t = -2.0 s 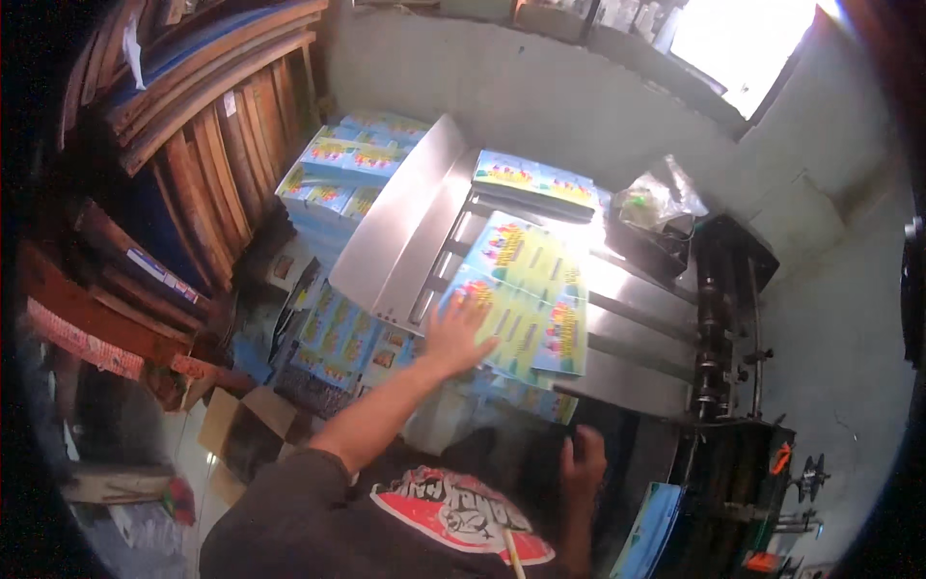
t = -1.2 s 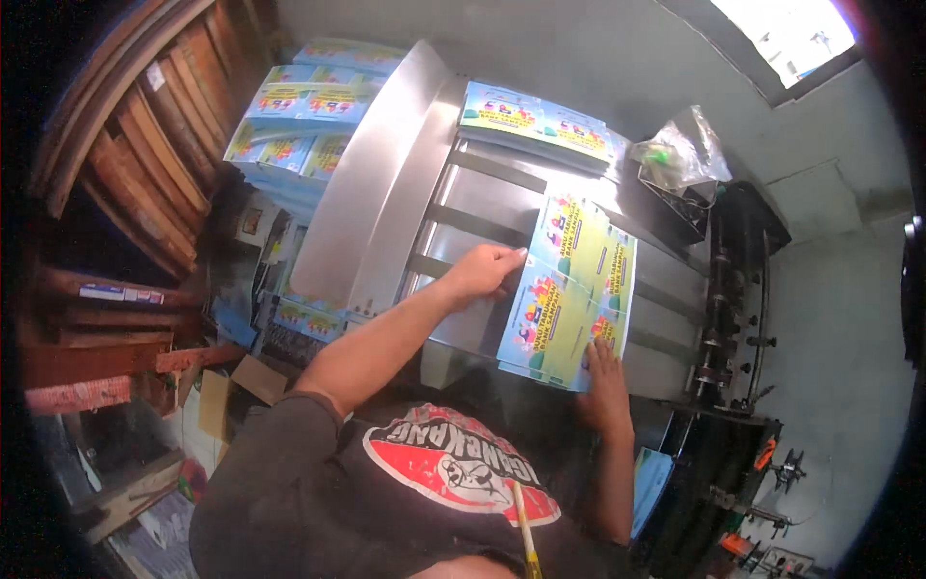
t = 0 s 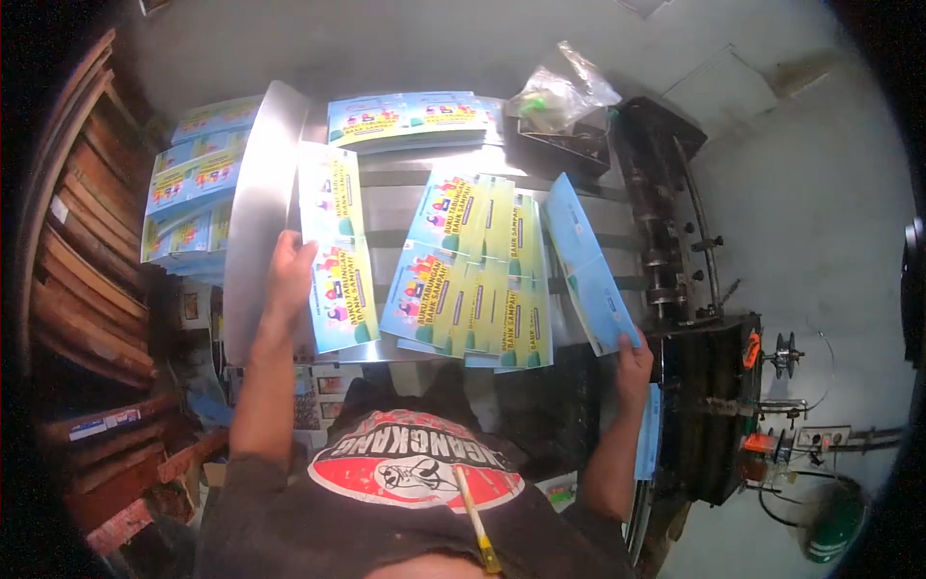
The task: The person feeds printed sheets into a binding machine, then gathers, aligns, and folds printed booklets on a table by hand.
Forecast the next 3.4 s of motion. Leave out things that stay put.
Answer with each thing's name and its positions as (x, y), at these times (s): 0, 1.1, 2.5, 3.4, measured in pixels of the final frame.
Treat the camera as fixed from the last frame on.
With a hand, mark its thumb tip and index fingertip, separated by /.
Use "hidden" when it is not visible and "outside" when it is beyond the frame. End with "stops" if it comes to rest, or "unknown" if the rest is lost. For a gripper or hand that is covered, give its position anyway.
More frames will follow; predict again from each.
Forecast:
stack of blue and yellow printed booklets: (339, 249) (324, 268) (367, 270) (369, 280)
left hand: (312, 242)/(313, 243) (304, 266)/(304, 258) (355, 280)/(344, 267) (357, 278)/(345, 268)
right hand: (623, 334)/(619, 322) (448, 368)/(452, 319) (458, 364)/(468, 321) (502, 290)/(511, 268)

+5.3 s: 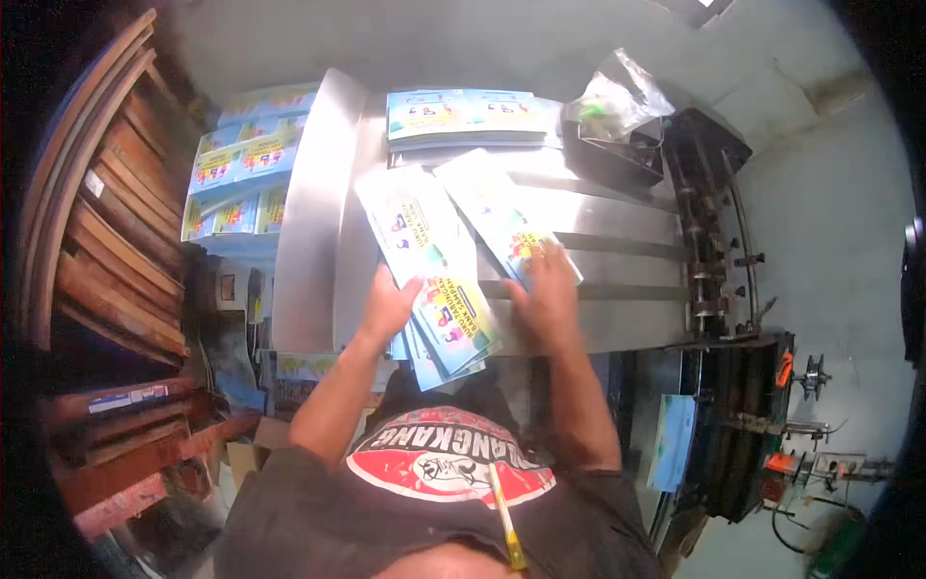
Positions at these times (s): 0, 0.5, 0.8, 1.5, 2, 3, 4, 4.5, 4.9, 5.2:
stack of blue and yellow printed booklets: (427, 272) (431, 252) (498, 303) (463, 307) (465, 307) (467, 305) (460, 299) (451, 289) (457, 230) (461, 120)
small stack of blue and yellow printed booklets: hidden hidden hidden hidden hidden (477, 323) (640, 283) stops
left hand: (417, 277)/(407, 261) (422, 270)/(402, 245) (431, 331)/(444, 287) (393, 348)/(347, 274) (390, 337)/(363, 286) (400, 322)/(374, 298) (386, 308)/(363, 297) (385, 307)/(365, 297) (390, 237)/(358, 214) (398, 113)/(388, 108)
right hand: (509, 281)/(535, 251) (435, 346)/(431, 309) (535, 324)/(581, 255) (537, 333)/(572, 277) (537, 333)/(579, 279) (545, 332)/(551, 321) (610, 280)/(636, 247) (542, 289)/(539, 267) (535, 236)/(546, 210) (524, 117)/(535, 112)

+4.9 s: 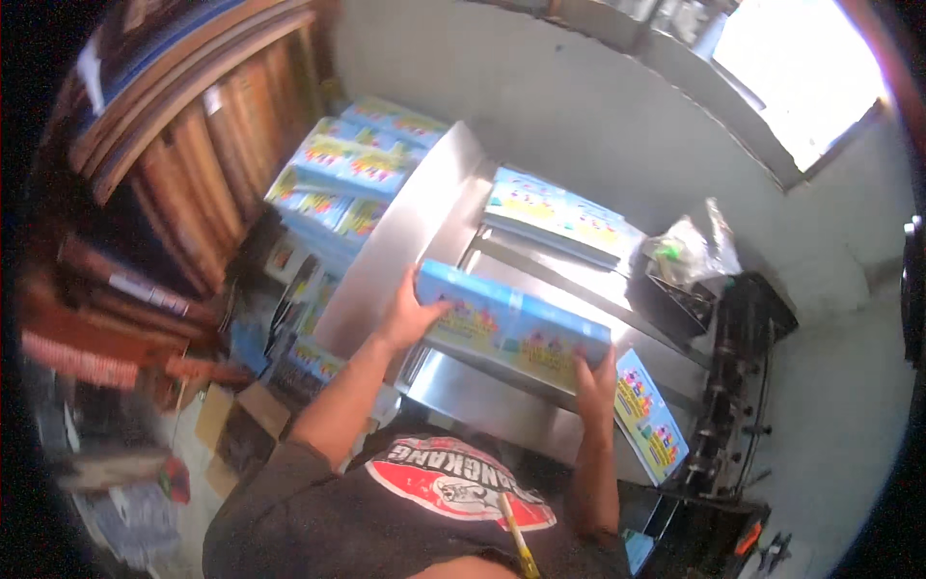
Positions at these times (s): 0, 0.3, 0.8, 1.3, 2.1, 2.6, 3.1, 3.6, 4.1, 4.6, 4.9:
stack of blue and yellow printed booklets: (512, 321) (555, 221) (553, 227) (551, 225) (494, 369) (497, 364) (496, 365) (495, 365) (499, 367) (504, 313) (494, 302)
small stack of blue and yellow printed booklets: (648, 417) (648, 417) (648, 417) (648, 417) (648, 417) (648, 417) (648, 417) (648, 417) (648, 417) (629, 429) (632, 423)
left hand: (454, 302)/(435, 268) (504, 192)/(497, 183) (508, 207)/(501, 199) (502, 201)/(501, 184) (426, 355)/(411, 298) (431, 351)/(413, 294) (437, 354)/(412, 294) (434, 362)/(422, 301) (433, 357)/(424, 298) (432, 304)/(428, 289) (411, 295)/(402, 280)
right hand: (576, 353)/(595, 334) (610, 240)/(621, 238) (595, 236)/(629, 247) (599, 256)/(624, 245) (550, 416)/(590, 384) (554, 409)/(588, 381) (554, 406)/(582, 385) (581, 377)/(594, 346) (594, 383)/(598, 369) (668, 469)/(677, 466) (648, 344)/(671, 327)

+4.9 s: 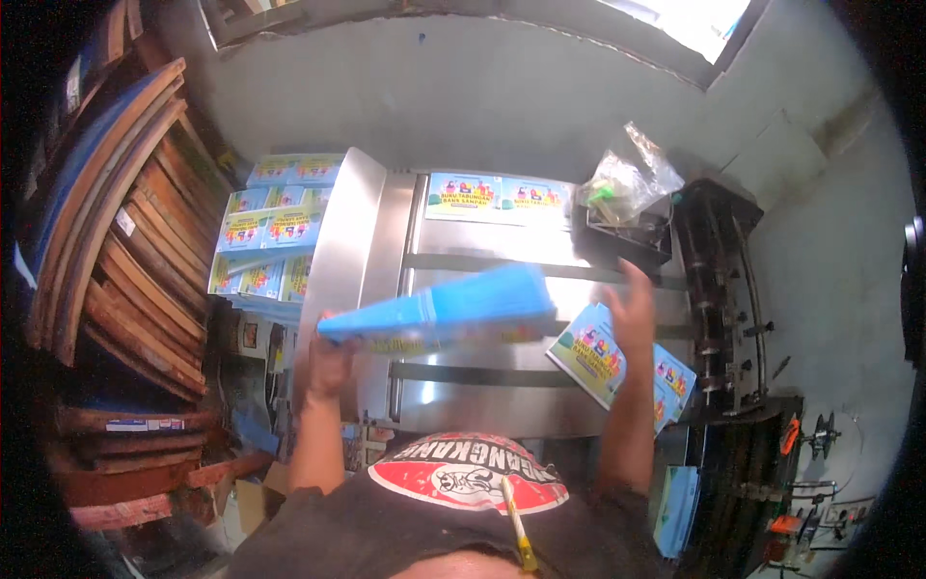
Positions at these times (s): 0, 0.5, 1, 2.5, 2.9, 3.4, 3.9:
stack of blue and yellow printed booklets: (441, 311) (481, 401) (438, 384) (468, 420) (463, 422) (461, 414) (462, 400)
flat pile of blue and yellow printed booklets: (499, 200) (500, 212) (422, 356) hidden hidden hidden hidden
left hand: (361, 336)/(347, 325) (404, 410)/(389, 398) (405, 395)/(378, 363) (404, 420)/(385, 371) (386, 404)/(372, 388) (373, 387)/(373, 384) (403, 400)/(390, 389)
right hand: (610, 292)/(627, 266) (528, 214)/(533, 185) (511, 365)/(487, 353) (553, 384)/(549, 366) (617, 401)/(612, 389) (565, 438)/(604, 372) (545, 407)/(551, 389)

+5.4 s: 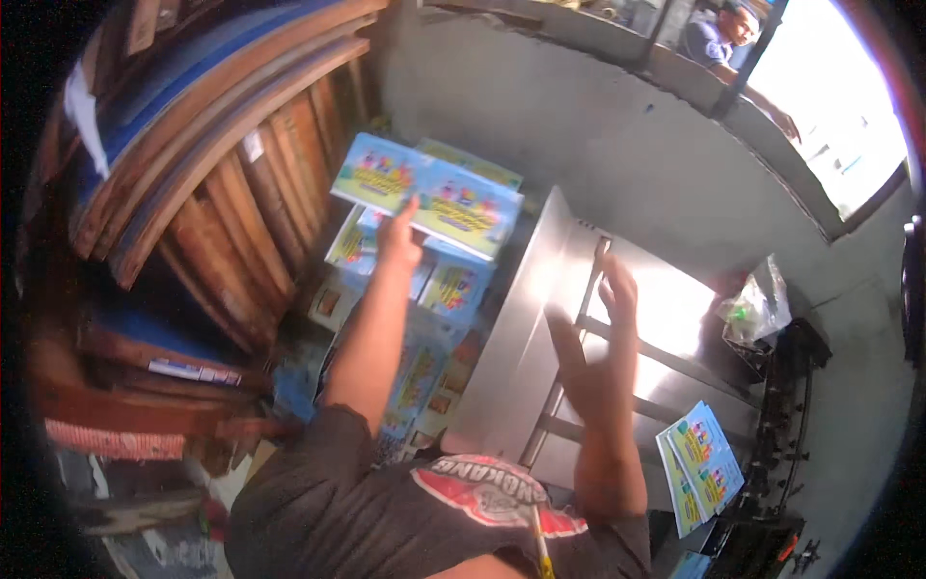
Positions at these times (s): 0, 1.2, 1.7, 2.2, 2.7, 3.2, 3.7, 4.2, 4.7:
stack of blue and yellow printed booklets: (427, 195) (463, 216) (463, 216) (463, 216) (463, 216) (463, 216) (463, 216) hidden hidden
small stack of blue and yellow printed booklets: (700, 466) (693, 463) (681, 463) (672, 466) (642, 461) (659, 485) (661, 570) outside outside
left hand: (432, 197)/(428, 190) (360, 287)/(352, 275) (699, 466)/(716, 437) (678, 475)/(697, 462) (610, 449)/(632, 422) (629, 475)/(660, 418) (654, 552)/(705, 507) outside outside
right hand: (568, 320)/(611, 274) (698, 514)/(714, 520) (673, 515)/(673, 515) (692, 513)/(720, 505) (677, 501)/(701, 489) (683, 530)/(709, 522) outside outside outside

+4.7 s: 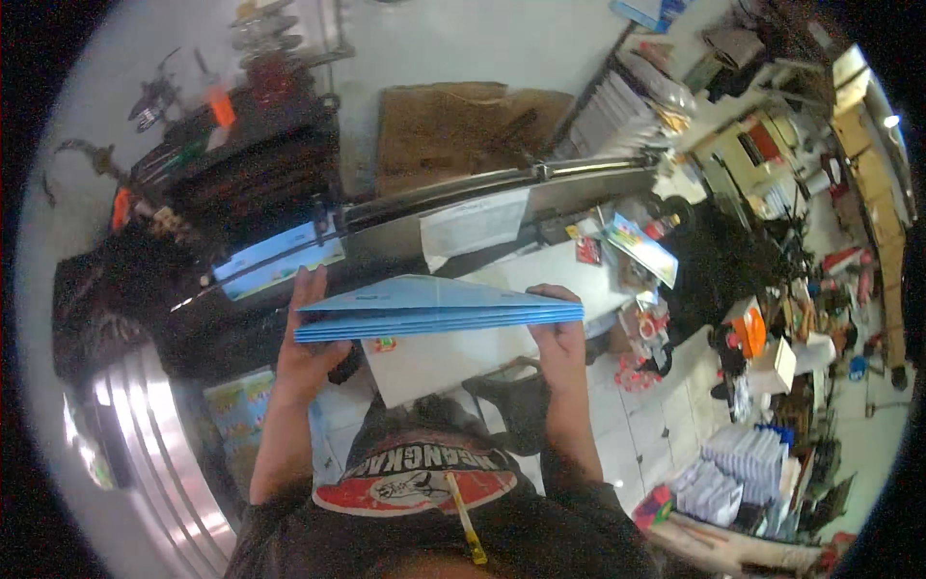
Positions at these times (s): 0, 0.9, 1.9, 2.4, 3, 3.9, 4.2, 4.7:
small stack of blue and yellow printed booklets: (438, 308) (494, 290) (535, 338) (539, 340) (515, 316) (510, 311) stops
left hand: (353, 344)/(307, 271) (466, 323)/(433, 301) (503, 376)/(448, 356) (514, 380)/(460, 360) (476, 348)/(457, 337) (477, 342)/(439, 322) stops
right hand: (529, 321)/(546, 291) (544, 268)/(541, 258) (575, 318)/(577, 299) (581, 314)/(583, 297) (560, 299)/(558, 283) stops

